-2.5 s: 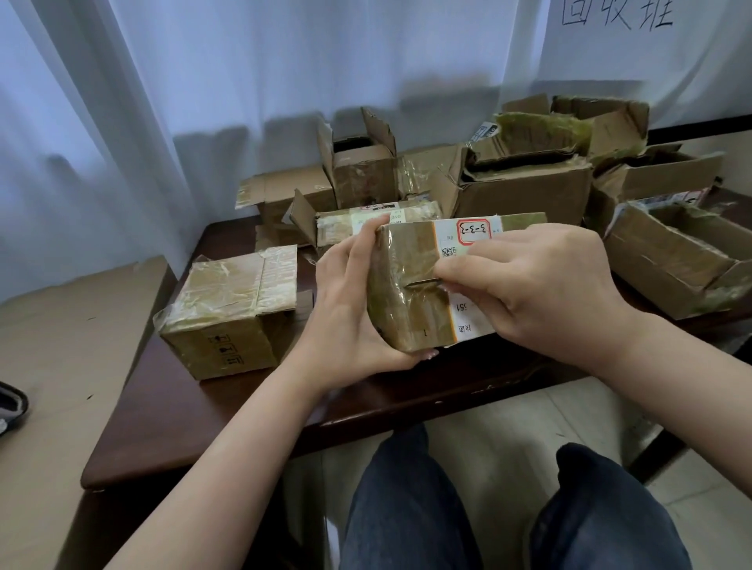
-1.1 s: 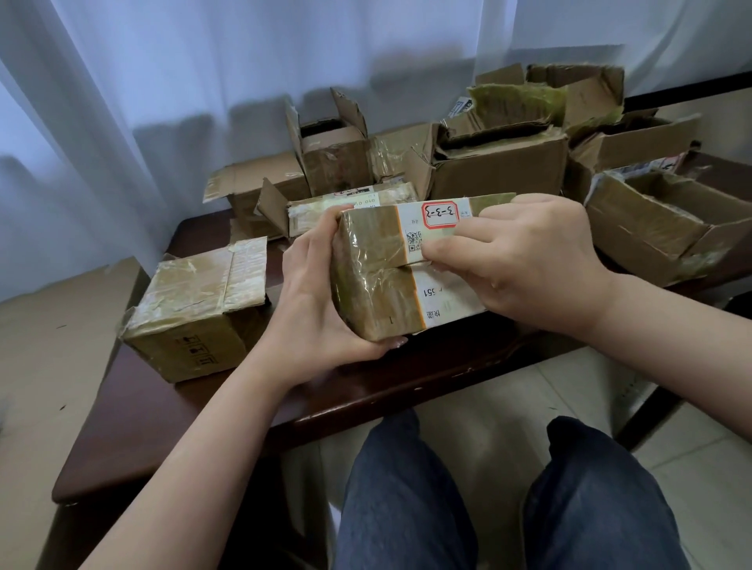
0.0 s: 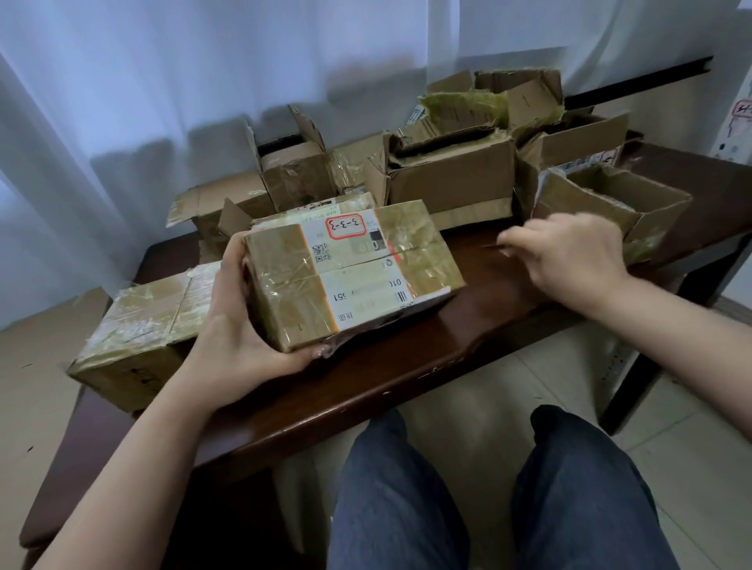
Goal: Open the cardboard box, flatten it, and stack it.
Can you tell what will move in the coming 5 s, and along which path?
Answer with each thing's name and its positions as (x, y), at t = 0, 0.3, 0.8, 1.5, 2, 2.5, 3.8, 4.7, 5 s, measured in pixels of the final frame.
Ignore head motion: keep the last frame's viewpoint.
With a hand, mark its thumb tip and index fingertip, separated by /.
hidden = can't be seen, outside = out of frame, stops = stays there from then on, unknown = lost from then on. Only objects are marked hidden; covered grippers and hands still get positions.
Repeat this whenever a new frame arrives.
taped cardboard box with orange-edged 3-3-3 label: (350, 273) (371, 245) (398, 216) (540, 174) (522, 184) (426, 210) (490, 225) (469, 251) (457, 264)
small yellow-handled knife: (498, 246) (469, 216) (498, 171) (636, 145) (616, 191) (583, 163) (582, 178) (576, 226) (569, 233)
left hand: (334, 348)/(279, 226) (379, 319)/(267, 180) (435, 297)/(339, 102) (597, 251)/(513, 59) (576, 254)/(491, 84) (432, 272)/(348, 136) (525, 299)/(484, 163) (546, 311)/(481, 185) (540, 315)/(474, 195)
right hand: (505, 239)/(495, 238) (462, 210)/(458, 214) (480, 175)/(477, 160) (620, 143)/(608, 125) (611, 211)/(607, 197) (572, 155)/(563, 155) (583, 178)/(580, 176) (568, 221)/(566, 221) (561, 230)/(555, 226)

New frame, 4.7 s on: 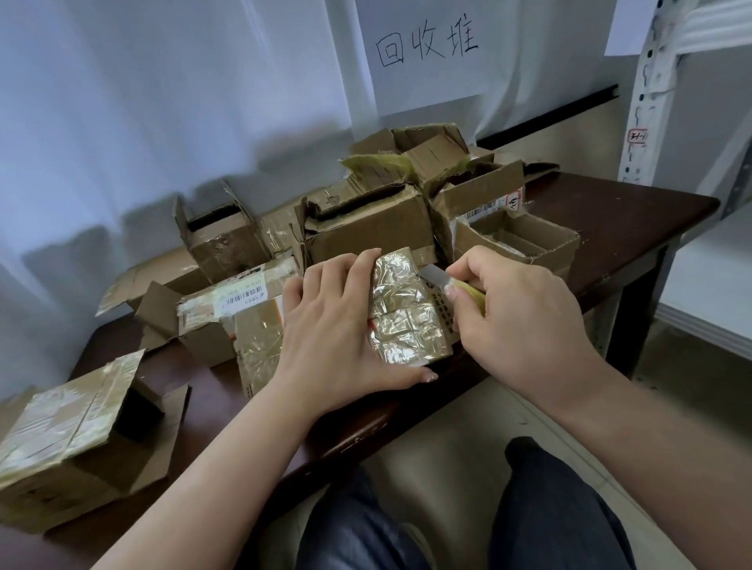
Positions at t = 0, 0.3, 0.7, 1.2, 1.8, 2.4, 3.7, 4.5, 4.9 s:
taped cardboard box with orange-edged 3-3-3 label: (364, 320) (358, 332) (349, 341) (347, 344) (314, 356) (310, 361) (337, 371) (339, 374) (326, 369)
small yellow-handled knife: (456, 287) (454, 291) (445, 296) (472, 346) (406, 339) (345, 373) (466, 316) (432, 316) (445, 305)
left hand: (440, 374)/(374, 251) (438, 377)/(372, 259) (397, 303)/(370, 263) (394, 303)/(372, 262) (319, 324)/(322, 311) (320, 324)/(324, 307) (321, 308)/(314, 337) (321, 308)/(292, 355) (286, 327)/(283, 345)
right hand: (448, 283)/(447, 282) (446, 290)/(443, 285) (442, 292)/(440, 288) (464, 339)/(461, 336) (374, 359)/(386, 319) (368, 425)/(367, 371) (406, 330)/(441, 339) (381, 338)/(424, 311) (397, 323)/(413, 297)

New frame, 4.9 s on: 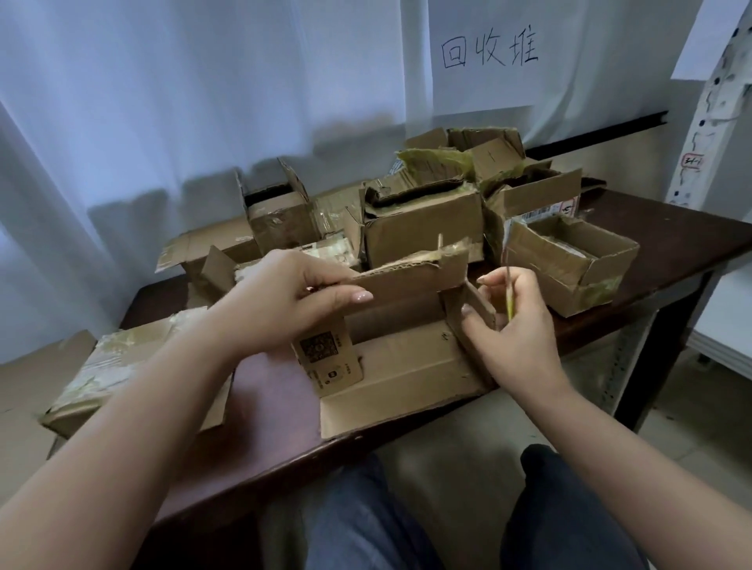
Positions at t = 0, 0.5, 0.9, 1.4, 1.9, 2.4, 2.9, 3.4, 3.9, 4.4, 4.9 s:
taped cardboard box with orange-edged 3-3-3 label: (394, 338) (379, 317) (385, 318) (389, 321) (414, 349) (402, 356) (400, 363) (388, 355) (404, 340) (414, 329) (413, 329)
small yellow-handled knife: (509, 294) (512, 283) (513, 283) (522, 278) (551, 288) (487, 323) (495, 317) (477, 293) (467, 275) (477, 281) (501, 261)
brown cardboard box with yellow-taped bottom: (421, 221) (421, 221) (421, 221) (421, 221) (421, 221) (421, 221) (421, 221) (421, 221) (421, 221) (424, 229) (410, 237)
left hand: (370, 292)/(362, 309) (305, 273)/(287, 268) (372, 333)/(312, 255) (308, 344)/(292, 272) (355, 417)/(391, 374) (390, 369)/(383, 324) (336, 375)/(295, 378) (327, 372)/(254, 347) (374, 297)/(339, 258) (440, 229)/(420, 199) (426, 179)/(414, 167)
right hand: (459, 306)/(479, 283) (462, 292)/(469, 280) (463, 292)/(471, 284) (464, 282)/(475, 269) (520, 279)/(506, 287) (470, 326)/(455, 314) (456, 332)/(504, 338) (446, 309)/(484, 298) (450, 279)/(476, 252) (453, 278)/(479, 264) (465, 297)/(468, 296)

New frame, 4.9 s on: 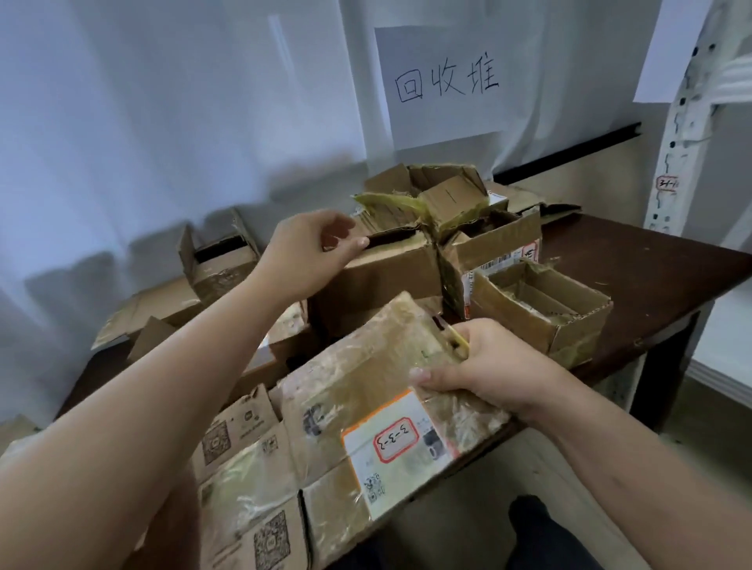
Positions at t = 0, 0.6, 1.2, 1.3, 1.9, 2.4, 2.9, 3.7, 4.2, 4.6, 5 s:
taped cardboard box with orange-edged 3-3-3 label: (341, 441) (511, 51) (509, 88) (506, 112) (501, 178) (511, 193) stops
small yellow-handled knife: (452, 334) (637, 59) (599, 117) (594, 133) (519, 201) (509, 158) (478, 101) (341, 262) (338, 216) (326, 139) (287, 220)
brown cardboard box with yellow-taped bottom: (376, 280) (376, 280) (376, 280) (376, 280) (376, 280) (376, 280) (376, 280) (382, 290) (372, 259) (319, 223) (338, 312)
left hand: (367, 239)/(356, 223) (366, 102)/(351, 99) (458, 118)/(453, 109) (464, 148)/(460, 135) (478, 220)/(456, 225) (460, 145)/(455, 152) (387, 164)/(378, 161) (281, 338)/(258, 297) (268, 353)/(260, 322) (171, 263)/(171, 244) (227, 394)/(199, 247)
right hand: (412, 382)/(419, 375) (560, 75)/(575, 85) (554, 117)/(586, 122) (555, 135)/(588, 137) (502, 201)/(521, 199) (494, 153)/(499, 150) (458, 105)/(469, 122) (325, 287)/(345, 264) (327, 236)/(347, 237) (291, 179)/(286, 169) (272, 269)/(267, 266)

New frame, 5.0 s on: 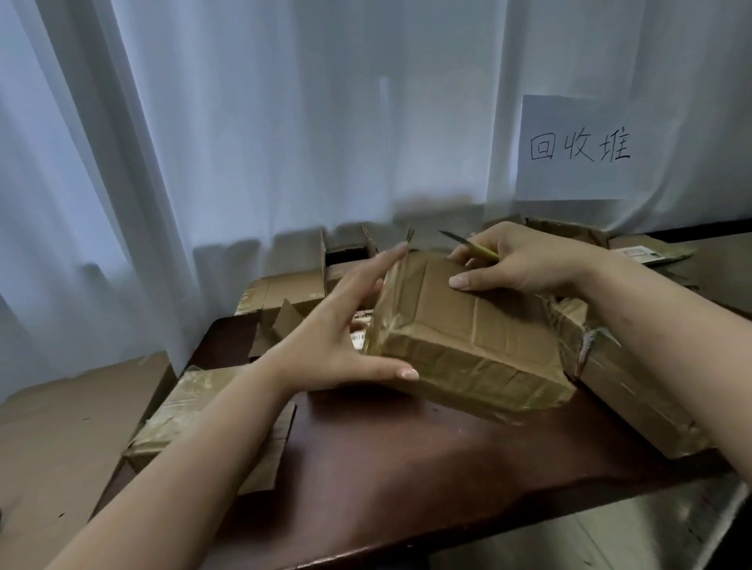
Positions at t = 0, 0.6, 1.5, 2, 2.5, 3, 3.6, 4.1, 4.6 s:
small yellow-handled knife: (472, 246) (472, 333) (498, 311) (479, 352) (462, 355) (493, 355) (550, 340) (501, 327) (502, 355)
brown cardboard box with yellow-taped bottom: (468, 333) (487, 409) (479, 358) (465, 355) (459, 359) (454, 364) (405, 366) (421, 366) (428, 371)
left hand: (415, 375)/(405, 253) (438, 499)/(433, 392) (440, 417)/(415, 334) (446, 401)/(417, 320) (454, 403)/(427, 324) (438, 409)/(416, 330) (373, 405)/(359, 333) (394, 429)/(378, 336) (404, 387)/(384, 338)
right hand: (450, 282)/(441, 279) (437, 358)/(439, 354) (457, 333)/(478, 304) (462, 359)/(474, 351) (461, 360)/(469, 346) (485, 354)/(496, 345) (535, 336)/(545, 333) (469, 365)/(464, 312) (475, 380)/(482, 330)

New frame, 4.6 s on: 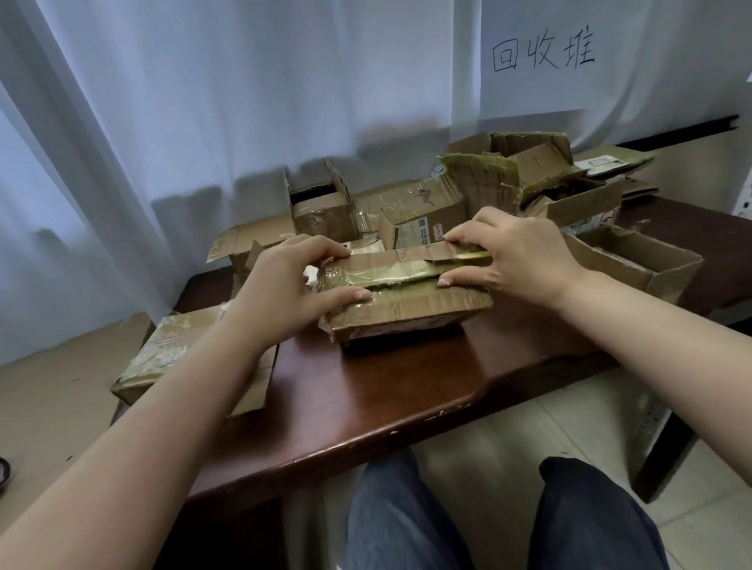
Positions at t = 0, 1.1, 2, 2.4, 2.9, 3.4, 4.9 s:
small yellow-handled knife: (464, 256) (484, 283) (486, 290) (497, 297) (488, 336) (474, 282) (452, 373)
brown cardboard box with yellow-taped bottom: (402, 291) (416, 314) (408, 308) (401, 308) (394, 301) (408, 329) (452, 303)
left hand: (372, 292)/(351, 255) (457, 312)/(442, 248) (440, 276)/(443, 240) (433, 287)/(440, 250) (421, 271)/(429, 236) (452, 303)/(446, 305) (431, 296)/(432, 315)
right hand: (438, 279)/(446, 238) (462, 305)/(462, 255) (489, 288)/(476, 279) (495, 295)/(486, 299) (497, 331)/(489, 335) (448, 310)/(455, 288) (457, 374)/(438, 367)

